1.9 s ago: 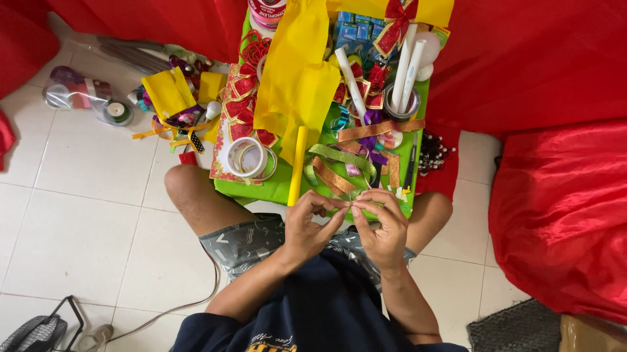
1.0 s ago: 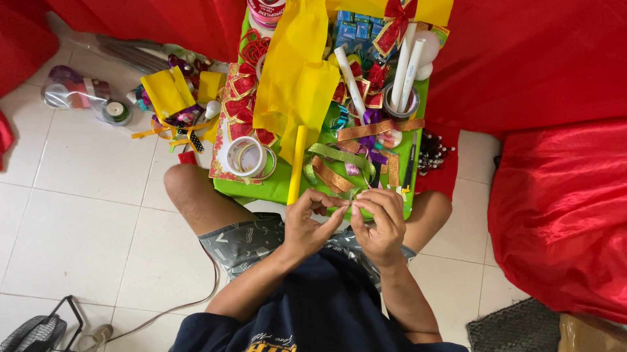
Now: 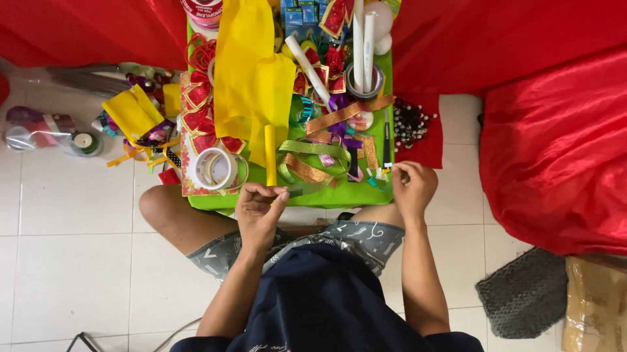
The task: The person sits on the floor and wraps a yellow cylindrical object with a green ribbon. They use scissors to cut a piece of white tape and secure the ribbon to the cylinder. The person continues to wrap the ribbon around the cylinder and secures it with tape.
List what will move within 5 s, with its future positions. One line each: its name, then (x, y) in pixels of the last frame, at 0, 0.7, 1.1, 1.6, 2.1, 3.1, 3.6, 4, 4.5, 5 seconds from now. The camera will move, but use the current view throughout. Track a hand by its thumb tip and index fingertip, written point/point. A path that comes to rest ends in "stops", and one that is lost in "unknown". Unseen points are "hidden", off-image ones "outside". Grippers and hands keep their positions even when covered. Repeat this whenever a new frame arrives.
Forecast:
yellow cylindrical tube: (271, 164) (271, 164) (271, 164) (268, 140) (270, 147) (287, 194) (339, 214) (348, 218) (330, 216) (288, 198)
left hand: (287, 194)/(269, 195) (312, 199)/(294, 196) (324, 202)/(305, 201) (285, 160)/(275, 148) (273, 149)/(263, 134) (281, 194)/(280, 173) (330, 248)/(331, 246) (336, 235)/(342, 223) (335, 227)/(341, 211) (319, 201)/(296, 195)
right hand: (394, 168)/(394, 167) (394, 168)/(392, 167) (325, 216)/(329, 193) (342, 194)/(342, 189) (355, 190)/(355, 185) (337, 187)/(342, 184) (366, 153)/(369, 150) (372, 152)/(371, 151) (354, 161)/(359, 162) (318, 186)/(331, 186)

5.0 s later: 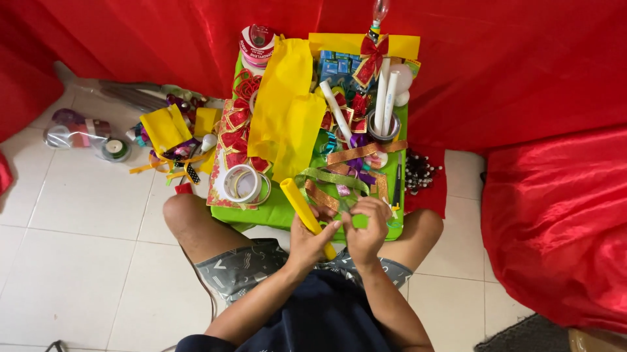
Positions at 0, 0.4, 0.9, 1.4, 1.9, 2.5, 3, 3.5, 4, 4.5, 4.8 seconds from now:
yellow cylindrical tube: (308, 218) (298, 222) (298, 221) (307, 216) (320, 226) stops
left hand: (338, 223)/(317, 215) (326, 219)/(306, 218) (328, 226)/(308, 219) (308, 217)/(314, 207) (325, 227)/(326, 204) stops
right hand: (339, 209)/(351, 211) (325, 216)/(334, 220) (331, 223)/(327, 215) (352, 206)/(350, 205) (339, 204)/(339, 201) (337, 199)/(339, 196) stops

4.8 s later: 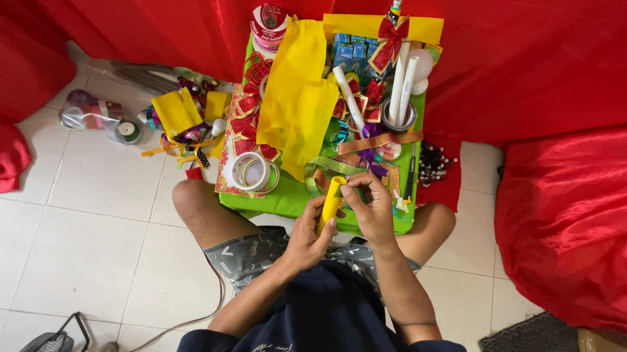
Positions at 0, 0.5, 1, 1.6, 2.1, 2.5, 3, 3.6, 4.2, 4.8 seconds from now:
yellow cylindrical tube: (327, 215) (328, 215) (327, 218) (326, 220) (331, 219) (327, 221) (325, 229) (314, 226) (320, 224) (319, 222)
left hand: (333, 219)/(333, 196) (332, 220)/(332, 197) (333, 219)/(332, 197) (330, 220)/(332, 197) (332, 231)/(337, 209) (328, 232)/(333, 211) (328, 237)/(337, 218) (325, 225)/(331, 207) (329, 229)/(331, 206) (317, 214)/(332, 204)
right hand: (343, 187)/(348, 188) (343, 187)/(351, 182) (340, 186)/(340, 185) (336, 190)/(334, 183) (340, 211)/(338, 189) (337, 210)/(331, 199) (344, 207)/(333, 200) (354, 203)/(352, 210) (349, 202)/(347, 212) (335, 203)/(344, 220)

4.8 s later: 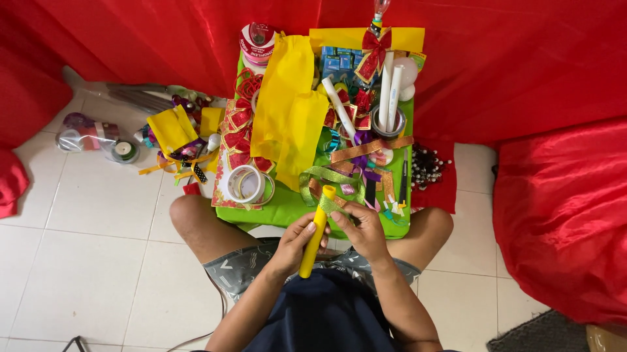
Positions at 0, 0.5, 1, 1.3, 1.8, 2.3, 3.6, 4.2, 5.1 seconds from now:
yellow cylindrical tube: (316, 232) (311, 231) (313, 230) (313, 229) (314, 227) (318, 235) (315, 230) (316, 229) (328, 218)
green glitter ribbon: (333, 178) (328, 201) (329, 209) (329, 210) (329, 211) (330, 215) (328, 211) (328, 210) (337, 198)
left hand: (314, 224)/(328, 213) (315, 231)/(323, 221) (315, 226)/(316, 197) (312, 226)/(314, 197) (314, 226)/(315, 197) (314, 227)/(329, 215) (313, 223)/(322, 212) (313, 222)/(321, 211) (327, 212)/(334, 201)
right hand: (331, 213)/(340, 229) (328, 216)/(336, 231) (325, 213)/(334, 230) (325, 214)/(335, 230) (325, 216)/(335, 232) (344, 211)/(337, 188) (335, 218)/(340, 203) (335, 217)/(339, 205) (348, 201)/(355, 187)

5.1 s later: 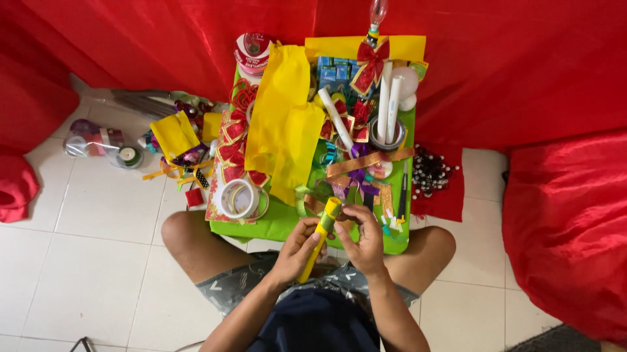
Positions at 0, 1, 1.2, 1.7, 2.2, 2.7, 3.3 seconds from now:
yellow cylindrical tube: (318, 240) (317, 187) (309, 184) (302, 203) (299, 240) (302, 238) (310, 232)
green glitter ribbon: (328, 219) (350, 180) (350, 177) (328, 190) (315, 224) (322, 223) (328, 220)
left hand: (318, 233)/(325, 221) (322, 188)/(321, 171) (316, 188)/(308, 175) (309, 213)/(305, 198) (304, 251)/(306, 229) (311, 243)/(304, 223) (317, 239)/(309, 220)
right hand: (338, 224)/(345, 209) (368, 186)/(364, 178) (380, 181)/(381, 176) (332, 206)/(335, 177) (320, 232)/(325, 228) (324, 229)/(325, 232) (332, 229)/(336, 234)

